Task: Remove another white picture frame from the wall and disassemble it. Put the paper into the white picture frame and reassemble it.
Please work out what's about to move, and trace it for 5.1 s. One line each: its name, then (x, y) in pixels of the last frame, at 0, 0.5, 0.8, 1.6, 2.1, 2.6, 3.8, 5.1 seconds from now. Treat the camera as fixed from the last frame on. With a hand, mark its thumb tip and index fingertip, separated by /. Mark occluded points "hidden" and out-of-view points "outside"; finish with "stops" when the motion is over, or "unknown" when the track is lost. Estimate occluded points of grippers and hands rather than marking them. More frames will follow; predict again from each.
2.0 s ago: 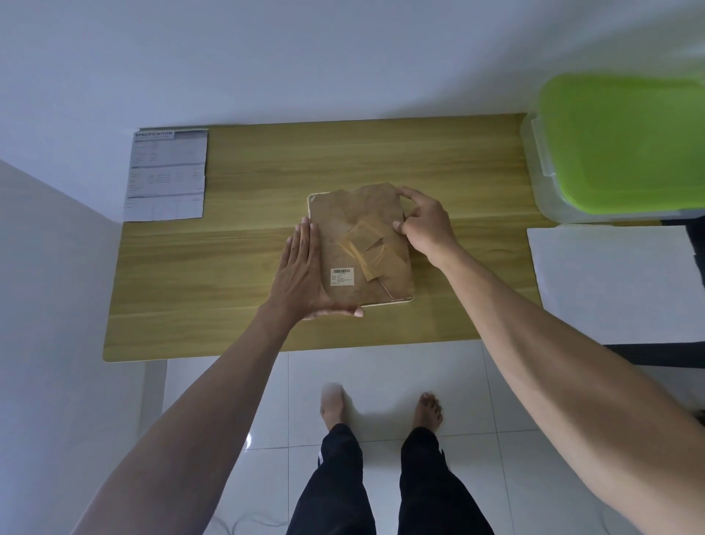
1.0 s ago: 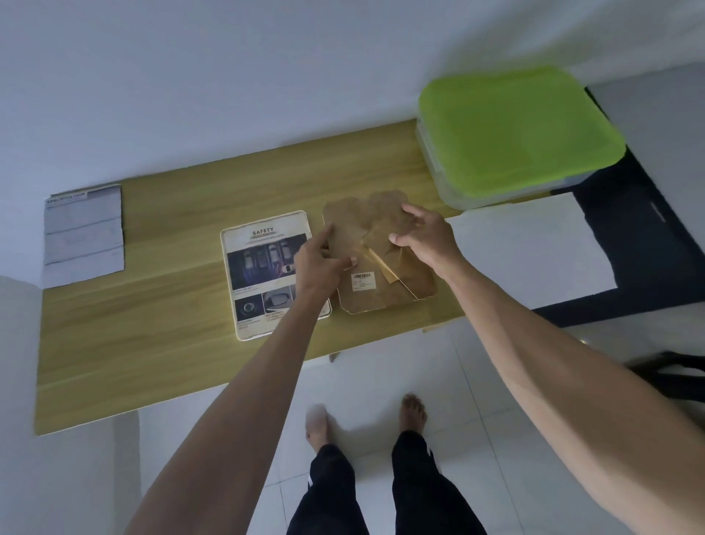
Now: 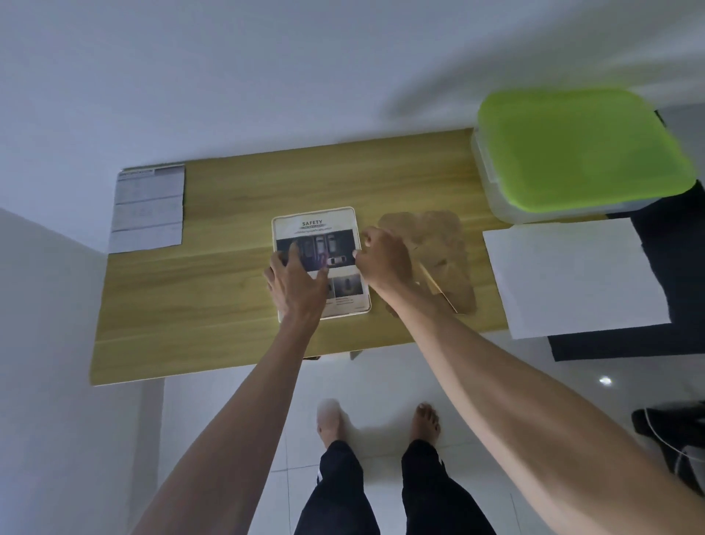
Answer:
printed safety leaflet: (319, 263) (315, 264) (315, 263) (315, 253) (391, 251) (534, 286) (542, 275) (542, 275)
left hand: (324, 266)/(294, 246) (321, 283)/(300, 262) (322, 281)/(300, 263) (315, 262)/(284, 245) (363, 260)/(350, 229) (502, 289)/(494, 261) (331, 238)/(322, 228) (116, 232)/(111, 218)
right hand: (361, 253)/(361, 235) (337, 270)/(340, 249) (339, 259)/(346, 235) (349, 248)/(337, 223) (423, 242)/(423, 219) (569, 279)/(570, 255) (412, 237)/(404, 223) (170, 222)/(168, 201)

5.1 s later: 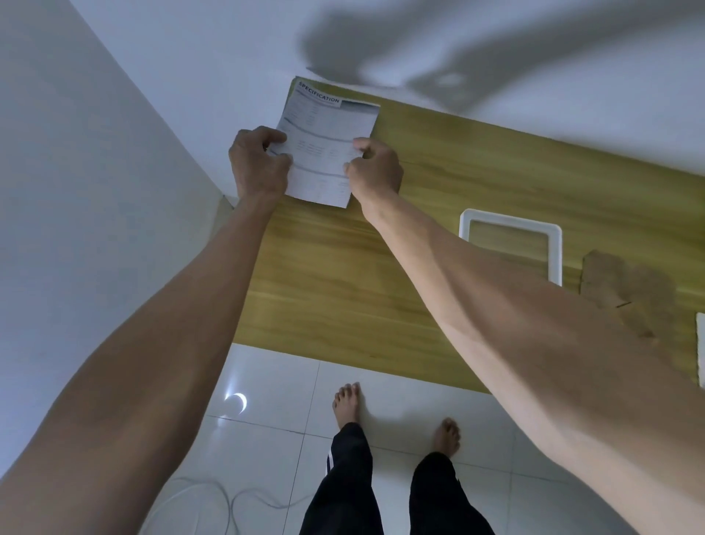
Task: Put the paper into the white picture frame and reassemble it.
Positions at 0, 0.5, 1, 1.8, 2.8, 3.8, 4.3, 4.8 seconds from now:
brown cardboard frame backing: (628, 303) (628, 303) (628, 303) (628, 303) (618, 288) (504, 282) stops
white picture frame: (510, 252) (510, 252) (510, 252) (510, 252) (510, 252) (510, 252) (507, 282) (508, 283)
specification sheet with truck photo: (323, 146) (429, 172) (515, 280) (538, 299) (538, 299) hidden hidden hidden
left hand: (286, 159)/(282, 139) (400, 198)/(396, 153) (483, 292)/(478, 260) (587, 305)/(569, 264) (616, 291)/(593, 248) (492, 288)/(474, 262) (492, 326)/(471, 258) (495, 332)/(470, 261)
right hand: (355, 171)/(356, 144) (485, 207)/(482, 169) (563, 306)/(564, 266) (631, 319)/(630, 288) (656, 307)/(676, 275) (537, 293)/(553, 264) (536, 338)/(556, 270) (532, 339)/(557, 278)

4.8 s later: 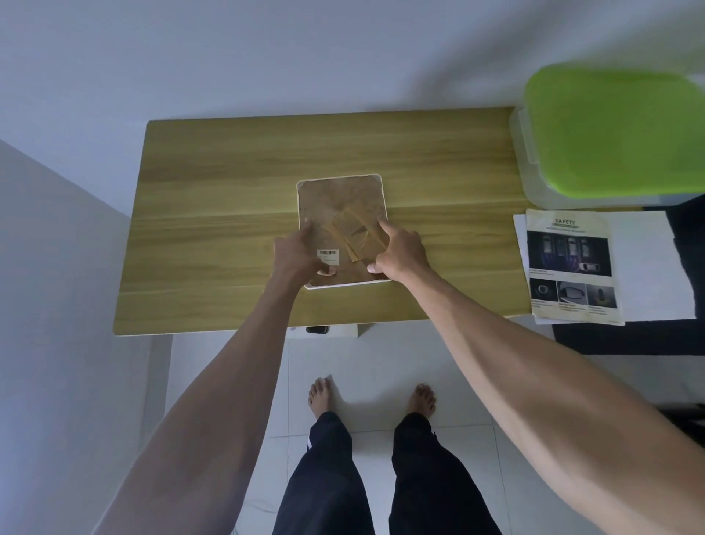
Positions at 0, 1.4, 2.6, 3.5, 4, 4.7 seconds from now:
white picture frame: (344, 232) (373, 83) outside hidden hidden hidden
left hand: (334, 272)/(307, 223) (389, 118)/(361, 38) outside unknown
right hand: (369, 270)/(382, 217) (373, 152)/(411, 61) outside unknown

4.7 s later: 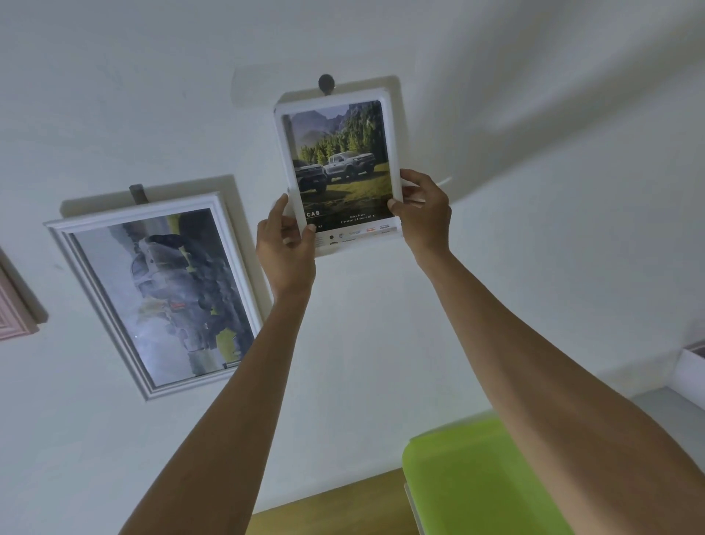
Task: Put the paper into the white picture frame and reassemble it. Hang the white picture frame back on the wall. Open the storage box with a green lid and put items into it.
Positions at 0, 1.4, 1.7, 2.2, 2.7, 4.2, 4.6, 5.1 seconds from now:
green storage box lid: (485, 485) (491, 494) (491, 495) (490, 494) (372, 515) outside stops
left hand: (309, 225)/(283, 196) (449, 518)/(414, 497) (455, 523)/(419, 494) (443, 520)/(412, 490) outside/(287, 521) outside outside outside
right hand: (389, 199)/(401, 175) (568, 509)/(584, 479) (565, 511)/(587, 480) (562, 511)/(590, 477) outside/(463, 486) outside outside outside

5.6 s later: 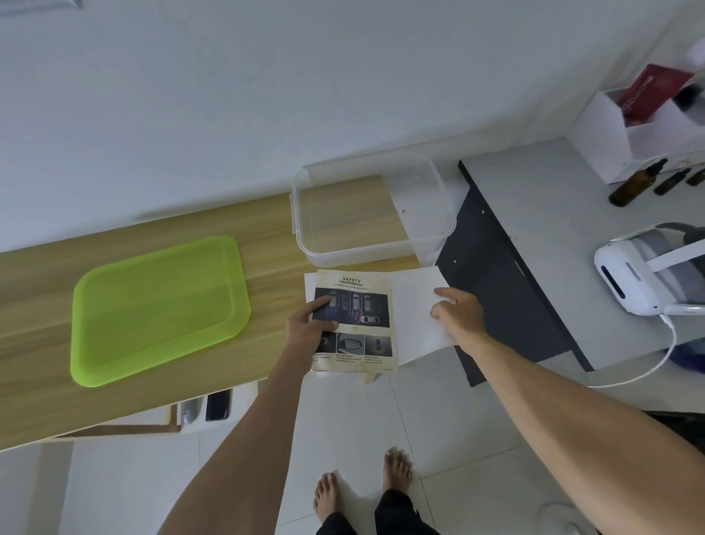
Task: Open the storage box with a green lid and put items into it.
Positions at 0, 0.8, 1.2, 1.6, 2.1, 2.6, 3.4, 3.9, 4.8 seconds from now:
printed safety leaflet: (355, 320) (332, 218) (344, 210) (344, 218) stops
blank white paper sheet: (405, 315) (390, 216) (390, 211) (387, 224) (407, 215) (407, 215) (407, 215) hidden hidden
green storage box lid: (161, 310) (161, 310) (161, 310) (161, 310) (161, 310) (170, 304) (198, 232) (355, 200) (367, 207)
left hand: (339, 330)/(332, 300) (313, 232)/(307, 201) (325, 214)/(324, 191) (329, 221)/(321, 205) (253, 200)/(242, 190) (93, 316)/(71, 307) (131, 271)/(102, 245) (301, 216)/(272, 193) (315, 217)/(289, 199)
right hand: (437, 313)/(435, 292) (439, 217)/(438, 184) (426, 198)/(419, 173) (420, 211)/(418, 192) (361, 185)/(361, 170) (215, 283)/(223, 260) (249, 218)/(255, 187) (411, 191)/(416, 170) (422, 197)/(432, 176)

